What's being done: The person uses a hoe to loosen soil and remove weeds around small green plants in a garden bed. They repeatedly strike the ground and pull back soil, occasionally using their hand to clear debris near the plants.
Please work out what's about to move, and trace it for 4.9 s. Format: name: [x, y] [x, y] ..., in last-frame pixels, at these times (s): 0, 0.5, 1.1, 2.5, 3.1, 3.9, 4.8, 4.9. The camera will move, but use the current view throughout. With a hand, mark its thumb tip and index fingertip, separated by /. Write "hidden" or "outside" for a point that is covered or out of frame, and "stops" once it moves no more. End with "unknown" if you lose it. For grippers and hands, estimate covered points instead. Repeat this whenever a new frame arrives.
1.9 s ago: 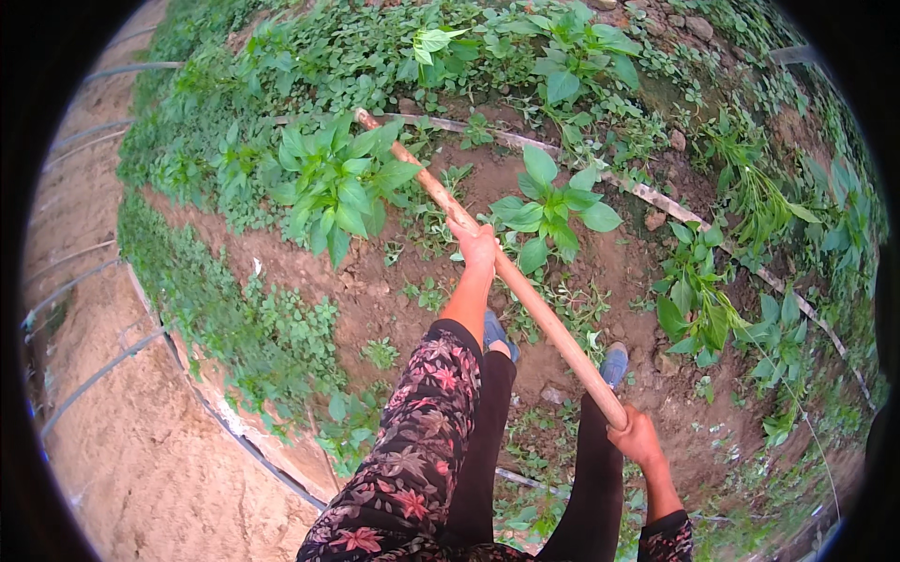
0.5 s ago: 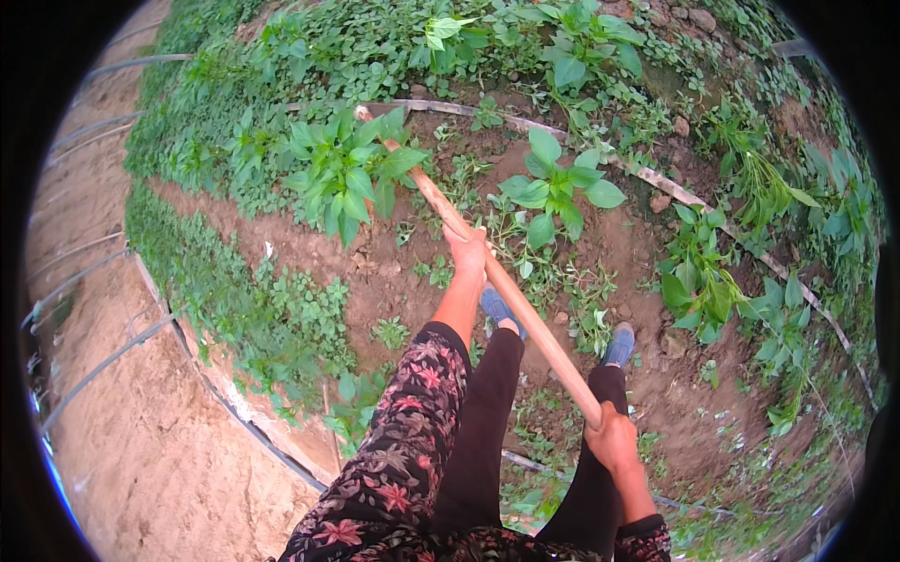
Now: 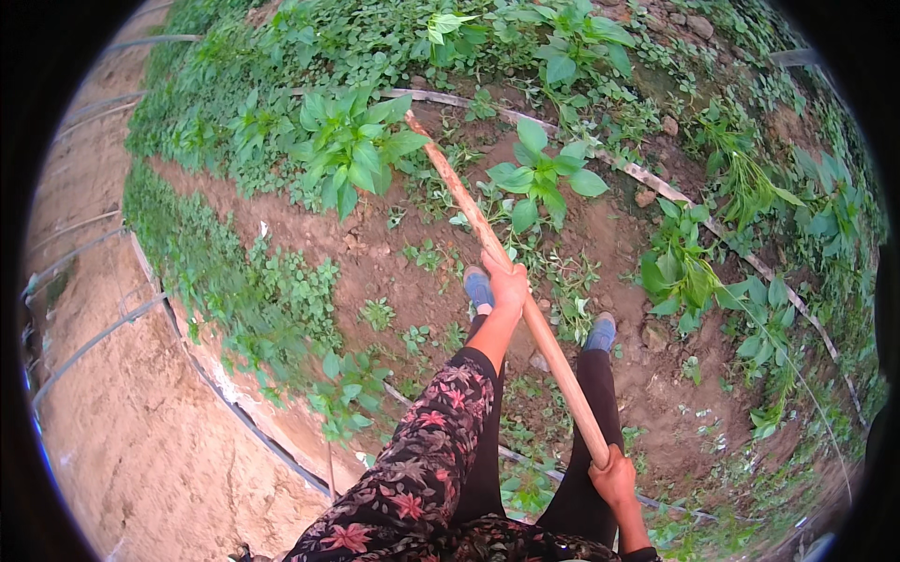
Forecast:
wooden-handled hoe: [484, 233] [464, 239] [444, 263] [436, 285] [481, 294] [363, 288] [333, 278] [330, 277]
left hand: [520, 265]/[482, 250] [498, 275]/[465, 257] [468, 305]/[439, 283] [482, 318]/[448, 307] [532, 336]/[494, 326] [411, 305]/[403, 309] [351, 297]/[361, 302] [342, 293]/[353, 298]
right hand: [594, 463]/[607, 457] [544, 475]/[556, 471] [486, 489]/[496, 483] [582, 498]/[593, 488] [626, 511]/[638, 500] [537, 485]/[550, 475] [313, 303]/[320, 290] [307, 279]/[313, 272]

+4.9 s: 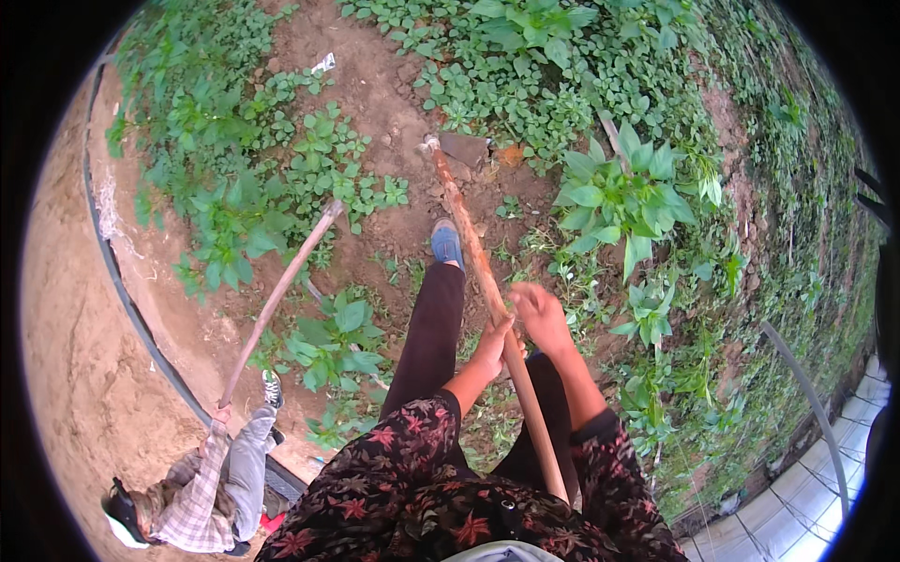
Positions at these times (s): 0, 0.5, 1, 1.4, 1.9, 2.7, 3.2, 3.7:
wooden-handled hoe: [481, 268] [463, 240] [465, 230] stops
left hand: [512, 315]/[507, 319] [492, 270]/[492, 278] [512, 275]/[512, 279] [517, 275]/[516, 280] stops
right hand: [520, 299]/[518, 288] [531, 193]/[525, 189] [583, 165]/[587, 158] [571, 181]/[573, 173] [573, 190]/[576, 194] stops

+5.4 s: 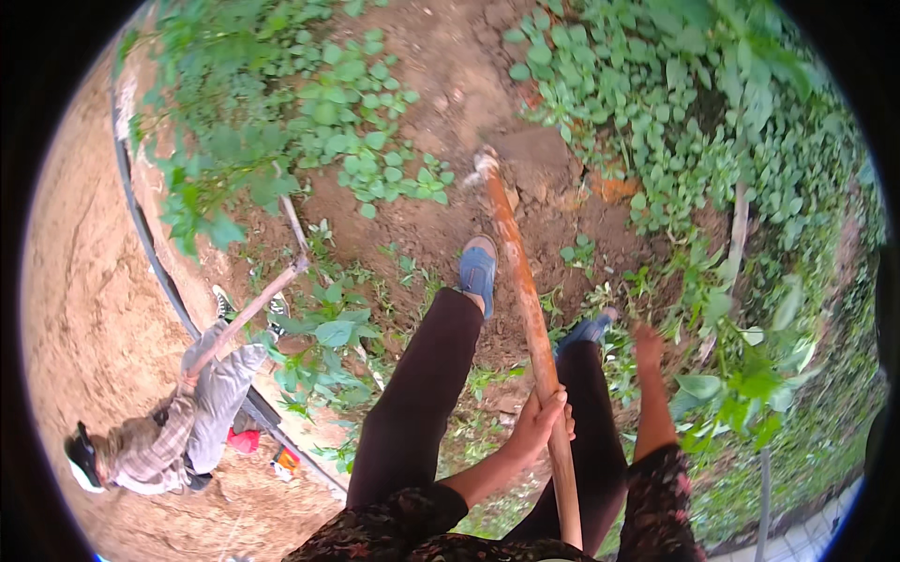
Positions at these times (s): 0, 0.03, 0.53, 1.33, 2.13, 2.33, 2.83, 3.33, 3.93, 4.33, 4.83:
wooden-handled hoe: [530, 306] [523, 305] [520, 309] [362, 279] [491, 401] [434, 360] [396, 365] [463, 414] [426, 381] [344, 321] [355, 319]
left hand: [564, 395]/[562, 393] [562, 392]/[560, 392] [559, 362]/[546, 366] [436, 312]/[417, 303] [547, 476]/[529, 461] [500, 422]/[480, 408] [469, 400]/[437, 376] [536, 482]/[509, 458] [499, 443]/[465, 415] [418, 346]/[396, 329] [415, 339]/[390, 322]
right hand: [641, 319]/[646, 319] [635, 330]/[639, 326] outside/[609, 556] [518, 555]/[540, 552] outside outside [537, 556]/[557, 553] outside outside [522, 517]/[539, 515] [508, 506]/[525, 503]

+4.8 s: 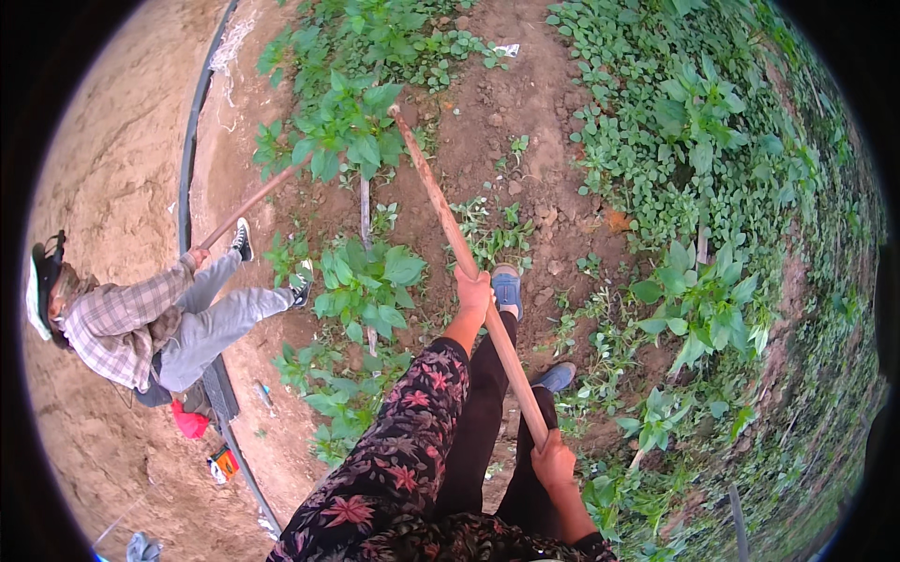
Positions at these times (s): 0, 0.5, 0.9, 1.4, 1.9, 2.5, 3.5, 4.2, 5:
wooden-handled hoe: [454, 235] [463, 259] [460, 242] [462, 235] [441, 224] [452, 226] [467, 96] [487, 158] [497, 126]
left hand: [486, 270]/[463, 260] [509, 321]/[484, 307] [499, 300]/[476, 286] [496, 280]/[480, 273] [464, 245]/[453, 245] [482, 258]/[469, 256] [499, 139]/[472, 128] [520, 237]/[486, 216] [531, 203]/[500, 180]
right hand: [534, 444]/[551, 439] [546, 500]/[563, 489] [538, 480]/[555, 473] [535, 460]/[553, 450] [537, 399]/[543, 399] [552, 423]/[561, 418] [517, 322]/[536, 312] [527, 424]/[548, 417] [535, 394]/[556, 388]

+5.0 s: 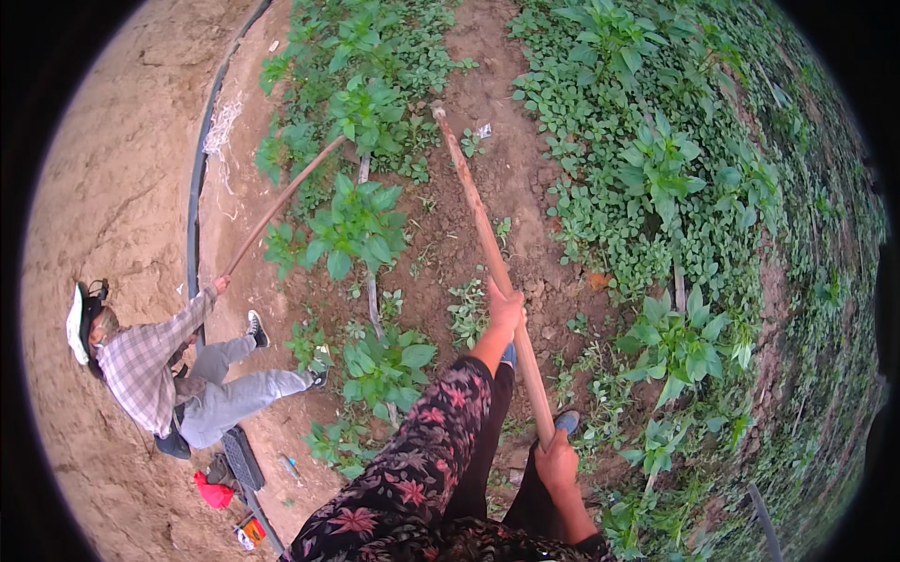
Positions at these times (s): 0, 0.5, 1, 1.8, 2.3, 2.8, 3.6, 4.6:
wooden-handled hoe: [487, 235] [484, 244] [489, 264] [439, 229] [463, 282] [434, 226] [438, 270] [458, 224]
left hand: [521, 297]/[493, 278] [525, 310]/[496, 292] [527, 334]/[497, 316] [472, 276]/[443, 262] [503, 353]/[473, 335] [464, 273]/[437, 257] [489, 320]/[467, 311] [488, 239]/[461, 241]
right hand: [541, 449]/[558, 442] [548, 463]/[564, 455] [544, 484]/[562, 476] [496, 421]/[512, 414] [524, 495]/[540, 488] [490, 414]/[505, 407] [546, 454]/[560, 441] [572, 328]/[578, 318]

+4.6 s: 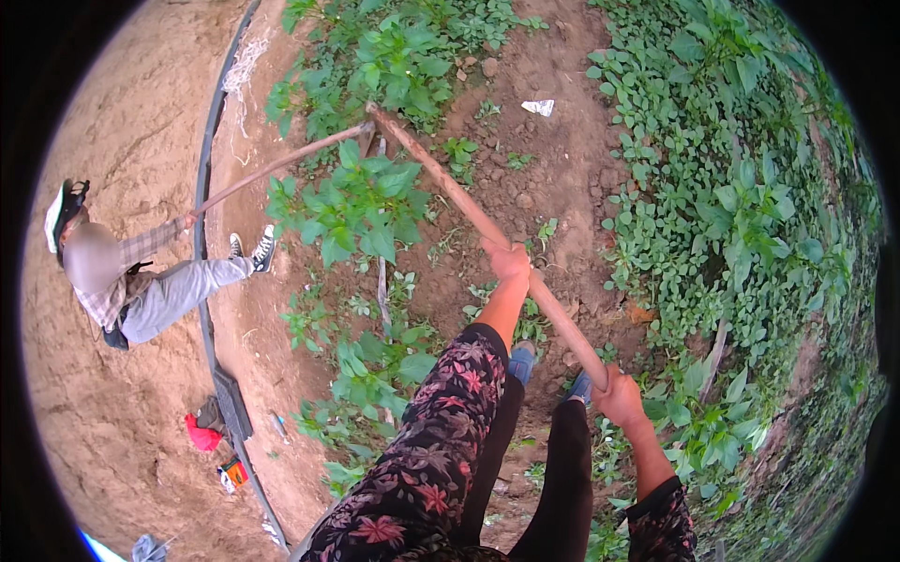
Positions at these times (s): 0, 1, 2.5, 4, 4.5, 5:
wooden-handled hoe: [482, 222] [484, 221] [492, 251] [477, 208] [487, 246] [496, 286]
left hand: [518, 245]/[484, 238] [527, 242]/[492, 236] [542, 309]/[511, 293] [509, 253]/[484, 237] [528, 313]/[502, 294] [550, 368]/[527, 351]
right hand: [596, 386]/[606, 374] [614, 396]/[627, 383] [592, 473]/[609, 460] [535, 421]/[552, 416] [550, 472]/[566, 464] [567, 509]/[581, 499]

